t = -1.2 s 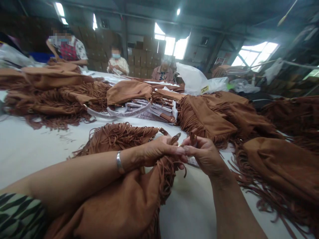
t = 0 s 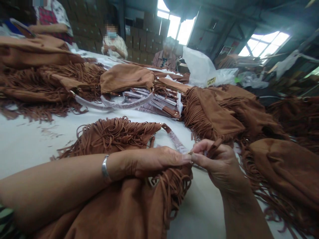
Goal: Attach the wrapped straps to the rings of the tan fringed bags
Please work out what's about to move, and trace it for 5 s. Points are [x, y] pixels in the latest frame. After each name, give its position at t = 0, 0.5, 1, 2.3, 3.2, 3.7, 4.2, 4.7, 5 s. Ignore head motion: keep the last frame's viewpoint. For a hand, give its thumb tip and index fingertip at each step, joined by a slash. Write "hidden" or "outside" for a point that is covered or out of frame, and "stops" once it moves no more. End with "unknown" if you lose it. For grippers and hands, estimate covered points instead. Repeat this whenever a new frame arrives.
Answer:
tan fringed suede bag with metal rings: [122, 187] [125, 192] [111, 208] [77, 188] [85, 183] [75, 188] [69, 194] [70, 195] [72, 164]
plastic-wrapped brown strap: [188, 151] [186, 149] [196, 164] [170, 148] [158, 146] [157, 144] [155, 150] [158, 140] [161, 160]
left hand: [193, 154]/[192, 174] [190, 158]/[189, 168] [187, 175]/[191, 178] [144, 147]/[156, 143] [143, 149]/[147, 147] [146, 141]/[154, 164] [145, 157]/[143, 159] [149, 155]/[143, 169] [153, 190]/[144, 180]
right hand: [190, 156]/[195, 153] [185, 154]/[188, 152] [201, 149]/[195, 151] [173, 146]/[171, 161] [152, 151]/[151, 163] [146, 161]/[146, 167] [148, 166]/[148, 173] [148, 163]/[155, 175] [161, 157]/[169, 181]

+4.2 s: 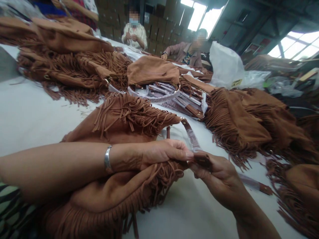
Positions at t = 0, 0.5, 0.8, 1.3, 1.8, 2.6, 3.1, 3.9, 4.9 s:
tan fringed suede bag with metal rings: [120, 176] [121, 177] [115, 150] [110, 157] [110, 161] [110, 155] [106, 154] [110, 151] [111, 146]
plastic-wrapped brown strap: [197, 150] [202, 142] [199, 160] [206, 178] [195, 183] [188, 173] [190, 168] [186, 170] [186, 163]
left hand: [196, 157]/[187, 157] [195, 155]/[186, 166] [196, 187]/[182, 175] [205, 221]/[185, 182] [194, 206]/[181, 185] [186, 197]/[175, 177] [189, 206]/[174, 180] [185, 199]/[173, 176] [179, 193]/[177, 178]
right hand: [191, 164]/[189, 171] [192, 162]/[199, 174] [202, 158]/[206, 181] [200, 197]/[208, 210] [199, 200]/[197, 215] [189, 192]/[184, 206] [186, 174]/[196, 193] [189, 176]/[192, 197] [181, 176]/[185, 188]

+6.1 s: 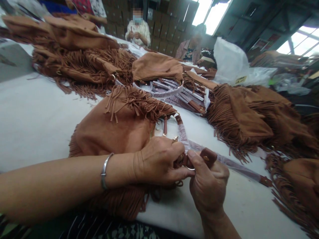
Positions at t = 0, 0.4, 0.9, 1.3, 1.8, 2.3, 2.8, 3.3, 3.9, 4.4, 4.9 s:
tan fringed suede bag with metal rings: [117, 143] [114, 142] [117, 139] [114, 142] [115, 140] [115, 140] [113, 138] [112, 139] [114, 140] [99, 142] [106, 148]
plastic-wrapped brown strap: [187, 147] [183, 147] [186, 150] [186, 151] [187, 147] [190, 149] [186, 145] [188, 147] [186, 152] [177, 159] [172, 167]
left hand: [195, 172]/[179, 157] [193, 180]/[179, 160] [184, 201]/[178, 174] [193, 181]/[178, 163] [188, 176]/[178, 158] [179, 169]/[177, 158] [181, 167]/[177, 156] [179, 168]/[176, 159] [176, 180]/[183, 175] [150, 182]/[147, 140] [159, 199]/[169, 168]
right hand: [190, 150]/[191, 165] [193, 158]/[188, 171] [184, 166]/[187, 181] [188, 155]/[190, 177] [196, 148]/[198, 165] [193, 150]/[196, 166] [196, 153]/[198, 149] [199, 163]/[198, 169] [203, 176]/[200, 183] [178, 179]/[177, 183] [170, 187]/[171, 200]

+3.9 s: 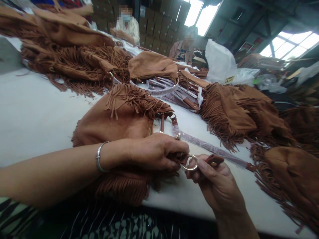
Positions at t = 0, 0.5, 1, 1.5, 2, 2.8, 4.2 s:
tan fringed suede bag with metal rings: [119, 133] [106, 134] [113, 140] [119, 131] [124, 123] [127, 116] [125, 121]
plastic-wrapped brown strap: [184, 141] [176, 147] [173, 154] [179, 136] [176, 127] [175, 123] [182, 126]
left hand: [177, 166]/[182, 161] [155, 166]/[155, 126] [163, 182]/[170, 156] [159, 149]/[177, 137] [179, 148]/[166, 138] [177, 139]/[171, 132] [178, 135]/[172, 134]
right hand: [199, 158]/[197, 165] [178, 163]/[178, 167] [171, 171]/[173, 182] [175, 143]/[177, 149] [174, 133]/[175, 144] [180, 128]/[177, 138] [180, 133]/[181, 137]

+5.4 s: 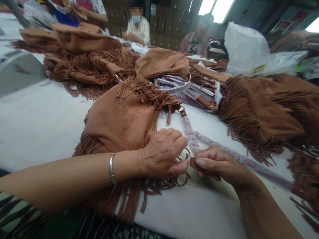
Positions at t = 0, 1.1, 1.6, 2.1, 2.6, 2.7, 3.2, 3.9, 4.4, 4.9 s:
tan fringed suede bag with metal rings: [124, 133] [126, 130] [123, 128] [128, 127] [129, 125] [129, 126] [125, 127] [125, 129] [123, 128] [123, 131]
plastic-wrapped brown strap: [195, 146] [197, 138] [194, 136] [198, 136] [198, 135] [201, 132] [206, 132] [204, 134] [198, 133] [195, 134]
left hand: [189, 159]/[181, 150] [187, 156]/[183, 150] [167, 112]/[163, 109] [200, 166]/[186, 148] [192, 153]/[180, 149] [192, 152]/[181, 148] [196, 159]/[179, 151] [189, 155]/[181, 151] [187, 151]/[178, 148] [186, 149]/[179, 148]
right hand: [196, 160]/[202, 176] [193, 148]/[194, 152] [195, 142]/[199, 146] [195, 142]/[199, 148] [201, 143]/[195, 146] [200, 145]/[195, 143] [199, 147]/[198, 140] [199, 152]/[199, 141] [196, 149]/[195, 139] [197, 146]/[193, 136]

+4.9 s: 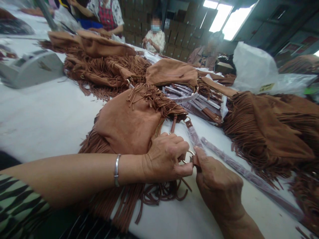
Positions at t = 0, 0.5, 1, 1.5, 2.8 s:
plastic-wrapped brown strap: [199, 146] [201, 149] [205, 151] [205, 150] [210, 153]
left hand: [189, 160]/[181, 158] [195, 178]/[191, 166] [190, 174]/[181, 165] [200, 181]/[182, 165] [190, 186]/[185, 169]
right hand: [200, 158]/[197, 147] [201, 163]/[195, 165] [198, 166]/[192, 164] [199, 161]/[196, 164] [198, 168]/[195, 173]

